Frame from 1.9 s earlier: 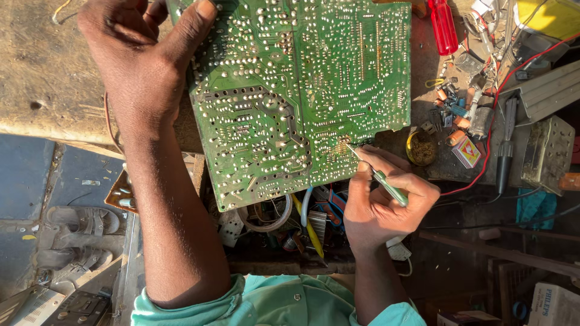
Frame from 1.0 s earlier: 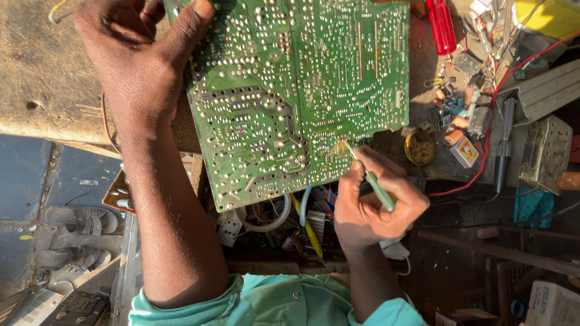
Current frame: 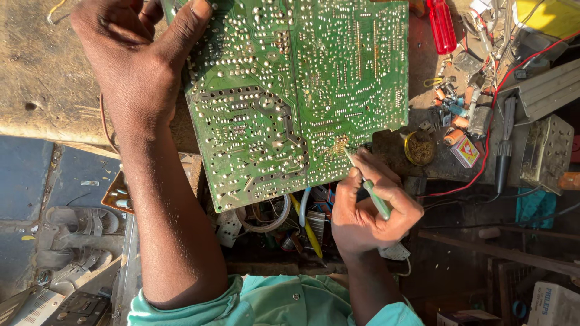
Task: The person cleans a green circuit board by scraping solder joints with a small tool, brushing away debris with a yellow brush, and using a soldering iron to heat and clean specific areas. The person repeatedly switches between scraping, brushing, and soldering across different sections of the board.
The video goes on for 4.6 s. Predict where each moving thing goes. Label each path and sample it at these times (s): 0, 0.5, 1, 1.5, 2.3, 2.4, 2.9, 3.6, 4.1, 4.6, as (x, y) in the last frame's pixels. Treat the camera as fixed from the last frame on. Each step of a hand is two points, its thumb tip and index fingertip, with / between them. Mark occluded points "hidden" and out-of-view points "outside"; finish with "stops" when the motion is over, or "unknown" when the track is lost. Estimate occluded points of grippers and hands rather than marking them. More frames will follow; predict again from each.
small green-handled scraping tool: (368, 185) (369, 179) (378, 176) (379, 170) (378, 175) (379, 178) (377, 173) (372, 175) (371, 175) (367, 174)
left hand: (190, 10)/(139, 45) (184, 12)/(130, 51) (188, 12)/(137, 44) (190, 7)/(150, 33) (189, 10)/(137, 48) (190, 9)/(144, 36) (187, 9)/(130, 46) (186, 11)/(134, 46) (189, 12)/(138, 44) (190, 9)/(139, 45)
right hand: (355, 167)/(382, 180) (353, 160)/(378, 174) (363, 157)/(398, 172) (365, 155)/(395, 172) (361, 160)/(391, 173) (363, 162)/(392, 176) (358, 158)/(388, 175) (355, 162)/(384, 179) (356, 164)/(383, 178) (352, 165)/(378, 178)

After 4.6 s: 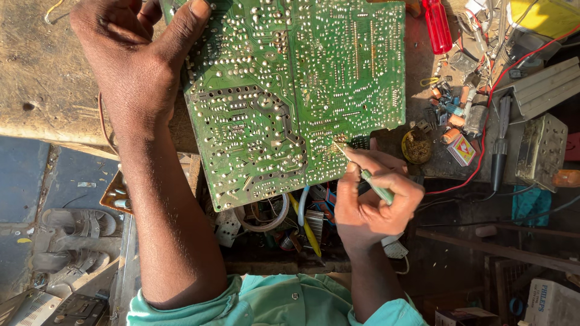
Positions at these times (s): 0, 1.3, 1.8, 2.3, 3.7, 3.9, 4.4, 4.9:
small green-handled scraping tool: (366, 175) (373, 178) (386, 203) hidden hidden hidden hidden hidden
yellow toothbrush: (307, 228) (307, 228) (307, 228) (307, 228) (388, 175) (375, 184) (371, 182) (359, 189)
left hand: (193, 12)/(143, 47) outside/(144, 30) unknown
right hand: (352, 166)/(378, 179) (356, 161)/(386, 173) (377, 199)/(380, 193) (305, 240)/(313, 220) (385, 211)/(388, 198) (382, 209)/(382, 201) (371, 208)/(376, 198) (358, 218)/(365, 212)

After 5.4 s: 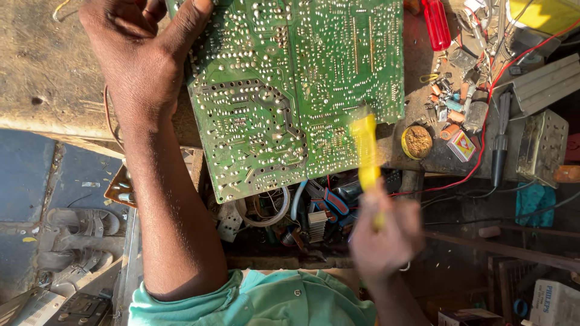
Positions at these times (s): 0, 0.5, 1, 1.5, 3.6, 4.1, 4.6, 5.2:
green circuit board: (292, 88) (290, 89) (292, 91) (294, 88) hidden hidden (289, 108) (293, 93)
yellow toothbrush: (369, 168) (342, 177) (332, 188) (377, 170) (312, 229) stops
left hand: (195, 6)/outside (193, 8)/(169, 6) (195, 11)/(166, 19) (196, 9)/(162, 18) unknown
right hand: (368, 191)/(371, 187) (351, 198)/(355, 186) (349, 210)/(354, 203) (373, 195)/(379, 185) (401, 202)/(401, 195) (349, 222)/(348, 212) (344, 237)/(336, 225) (345, 248)/(339, 229)

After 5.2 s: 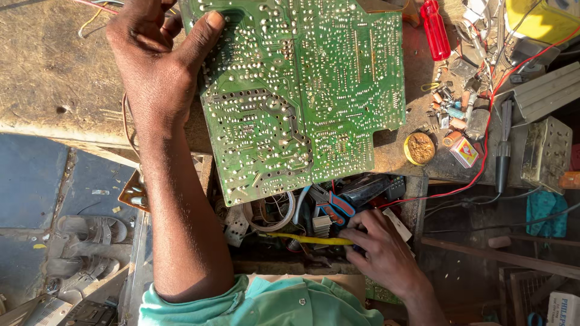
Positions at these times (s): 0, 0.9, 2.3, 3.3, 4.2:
small green-handled scraping tool: hidden (418, 220) (367, 189) (372, 176) (369, 173)
left hand: (215, 22)/outside (220, 20)/outside (212, 23)/(172, 37) (218, 21)/(200, 18) (218, 20)/outside
right hand: (348, 253)/(342, 234) (408, 224)/(410, 214) (354, 171)/(365, 175) (360, 162)/(374, 166) (357, 152)/(367, 158)

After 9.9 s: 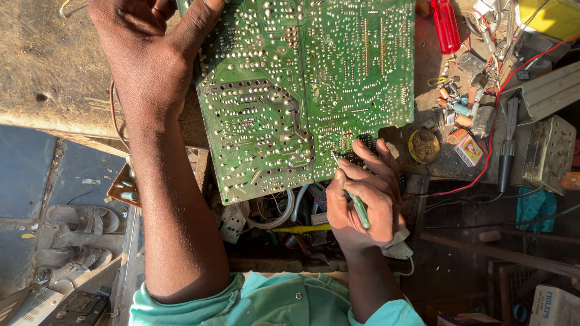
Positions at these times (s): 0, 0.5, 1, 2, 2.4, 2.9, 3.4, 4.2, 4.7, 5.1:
small green-handled scraping tool: (355, 198) (383, 188) (374, 180) (376, 175) (373, 191) stops
left hand: (204, 12)/outside (211, 6)/outside (207, 4)/outside (202, 10)/outside (200, 13)/outside (194, 21)/outside (194, 22)/outside (197, 13)/outside (195, 15)/outside (198, 10)/(156, 6)
right hand: (339, 171)/(351, 182) (368, 168)/(386, 171) (362, 162)/(378, 165) (365, 155)/(396, 160) (363, 172)/(385, 177) (361, 172)/(380, 177) (360, 173)/(379, 181) (359, 173)/(377, 178) stops

